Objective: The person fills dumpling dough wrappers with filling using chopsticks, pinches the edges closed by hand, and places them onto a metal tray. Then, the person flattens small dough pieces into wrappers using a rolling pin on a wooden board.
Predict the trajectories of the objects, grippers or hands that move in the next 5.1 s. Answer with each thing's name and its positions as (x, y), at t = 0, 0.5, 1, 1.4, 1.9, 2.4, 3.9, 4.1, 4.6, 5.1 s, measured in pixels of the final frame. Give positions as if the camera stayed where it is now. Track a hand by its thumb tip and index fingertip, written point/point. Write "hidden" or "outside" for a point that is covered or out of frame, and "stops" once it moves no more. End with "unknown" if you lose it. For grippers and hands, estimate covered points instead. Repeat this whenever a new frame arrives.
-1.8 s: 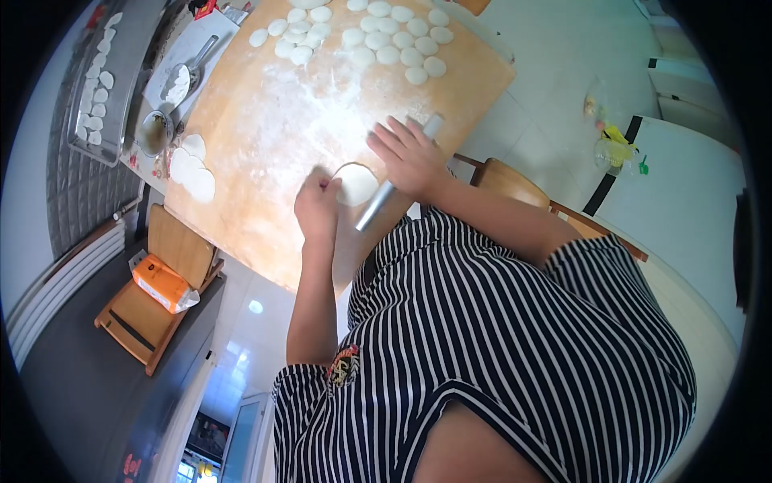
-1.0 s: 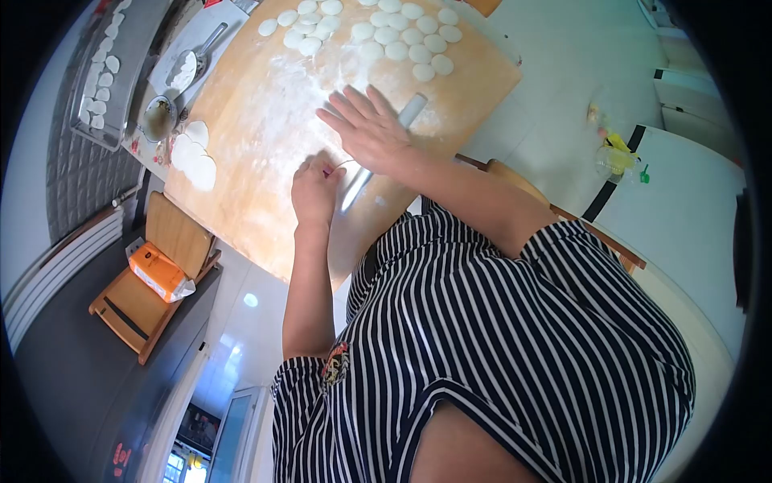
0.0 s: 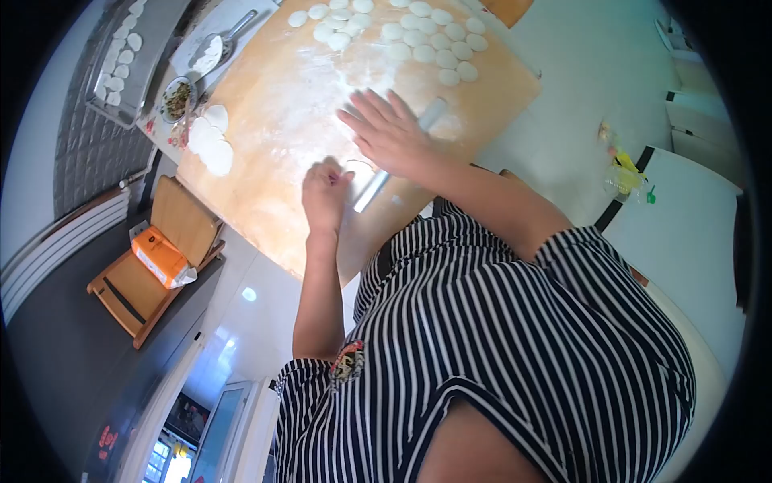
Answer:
metal rolling pin: (399, 155) (421, 165) (437, 160) (439, 158) (446, 153) (441, 155) (444, 164) (434, 146) (433, 151) (450, 164)
round dough wrapper: (358, 176) (222, 162) stops
small white dough piece: (449, 77) (449, 77) (453, 73) (417, 116) (405, 126) (420, 145) (408, 159) (403, 156) (400, 162) (335, 89)
left hand: (351, 176)/(335, 181) (226, 183)/(210, 187) (457, 74)/(461, 69) (411, 113)/(408, 106) (405, 126)/(402, 117) (410, 136)/(410, 130) (388, 153)/(381, 154) (393, 154)/(383, 157) (392, 162)/(382, 163) (336, 86)/(329, 85)
right hand: (361, 135)/(345, 112) (408, 161)/(391, 140) (436, 159)/(426, 141) (443, 149)/(433, 134) (450, 131)/(438, 109) (443, 128)/(434, 102) (443, 139)/(431, 114) (416, 114)/(402, 86) (417, 122)/(403, 97) (451, 148)/(446, 122)

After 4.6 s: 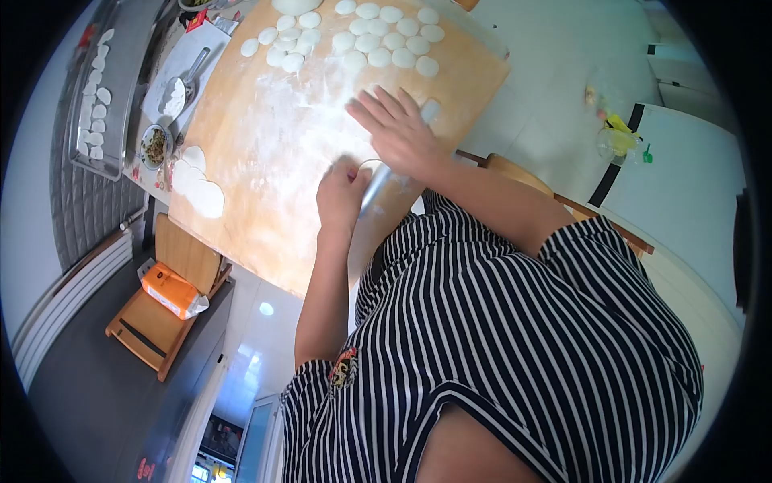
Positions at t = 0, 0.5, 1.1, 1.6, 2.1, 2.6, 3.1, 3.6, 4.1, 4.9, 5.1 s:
metal rolling pin: (398, 158) (419, 168) (393, 139) (394, 143) (391, 149) (394, 158) (401, 167) (396, 170) (404, 170) (427, 151) (434, 143)
small white dough piece: (370, 173) (294, 114) (368, 158) (364, 162) (359, 163) (361, 176) (344, 188) (339, 187) (216, 198) stops
small white dough piece: (427, 66) (427, 66) (427, 66) (427, 66) (427, 66) (427, 66) (427, 66) (427, 66) (427, 66) (309, 112) (348, 105)
left hand: (363, 175)/(355, 176) (296, 109)/(289, 109) (362, 149)/(349, 153) (363, 159)/(348, 162) (353, 164)/(341, 167) (351, 167)/(339, 170) (328, 178)/(321, 180) (330, 190)/(326, 191) (267, 165)/(263, 158) (314, 108)/(304, 109) (356, 106)/(343, 109)
right hand: (377, 132)/(358, 110) (418, 150)/(409, 125) (366, 111)/(343, 85) (364, 119)/(344, 93) (363, 121)/(342, 95) (373, 139)/(347, 116) (381, 159)/(363, 136) (377, 162)/(359, 140) (394, 167)/(374, 148) (433, 135)/(421, 121) (445, 119)/(432, 96)

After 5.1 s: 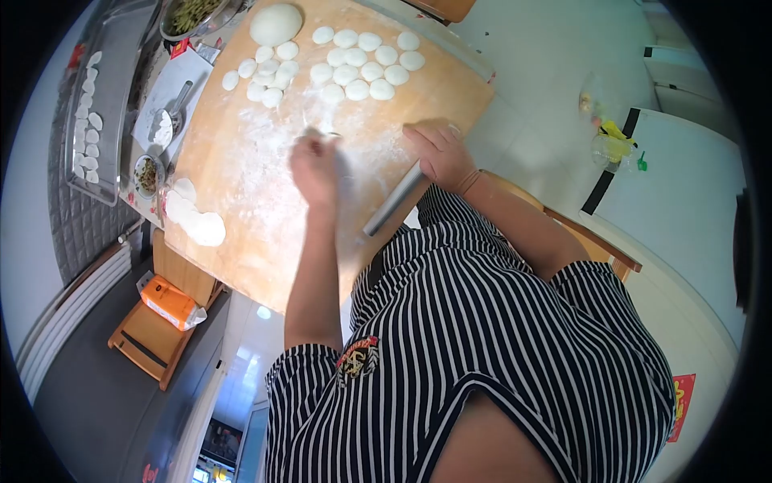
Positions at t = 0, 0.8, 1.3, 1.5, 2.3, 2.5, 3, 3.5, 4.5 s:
metal rolling pin: (411, 181) (401, 157) (397, 157) (403, 180) (385, 159) (394, 182) (397, 184) (395, 187) (392, 194)
small white dough piece: (328, 141) (380, 168) (375, 172) (377, 181) (358, 173) (358, 183) (349, 188) (342, 193) (323, 202)
left hand: (336, 143)/(322, 146) (372, 165)/(366, 167) (363, 166)/(357, 167) (362, 173)/(354, 170) (350, 175)/(339, 176) (338, 180)/(330, 181) (331, 190)/(323, 194) (323, 197)/(317, 199) (308, 206)/(305, 210)
right hand: (423, 156)/(409, 133) (379, 122)/(364, 95) (370, 125)/(353, 96) (400, 151)/(384, 124) (352, 131)/(332, 110) (382, 156)/(363, 136) (389, 167)/(369, 141) (381, 171)/(364, 147) (377, 194)/(353, 176)

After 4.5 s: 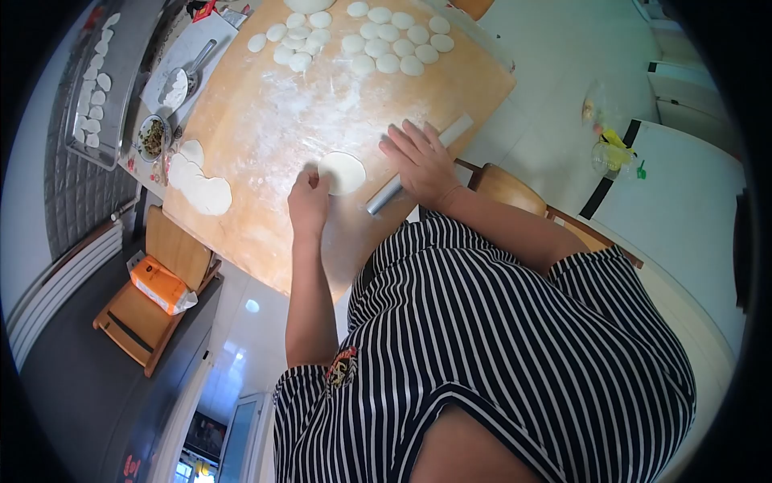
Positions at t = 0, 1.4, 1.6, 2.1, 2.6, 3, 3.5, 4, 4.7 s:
metal rolling pin: (419, 164) (413, 163) (414, 162) (415, 159) (416, 161) (418, 160) (393, 132) (398, 150) (391, 144)
small white dough piece: (341, 173) (215, 127) stops
small white dough piece: (300, 62) (300, 62) (302, 64) (283, 106) (361, 151) (357, 142) (363, 164) stops
left hand: (327, 172)/(322, 178) (293, 78)/(294, 68) (296, 62)/(302, 58) (284, 98)/(263, 83) (366, 154)/(358, 125) (355, 145)/(349, 139) (349, 153)/(350, 149) (353, 163)/(348, 162) (346, 160)/(339, 161)
right hand: (402, 163)/(381, 142) (389, 178)/(371, 157) (393, 176)/(375, 155) (394, 174)/(374, 154) (407, 169)/(388, 150) (412, 154)/(400, 137) (340, 105)/(327, 78) (373, 130)/(358, 104) (361, 122)/(359, 93)

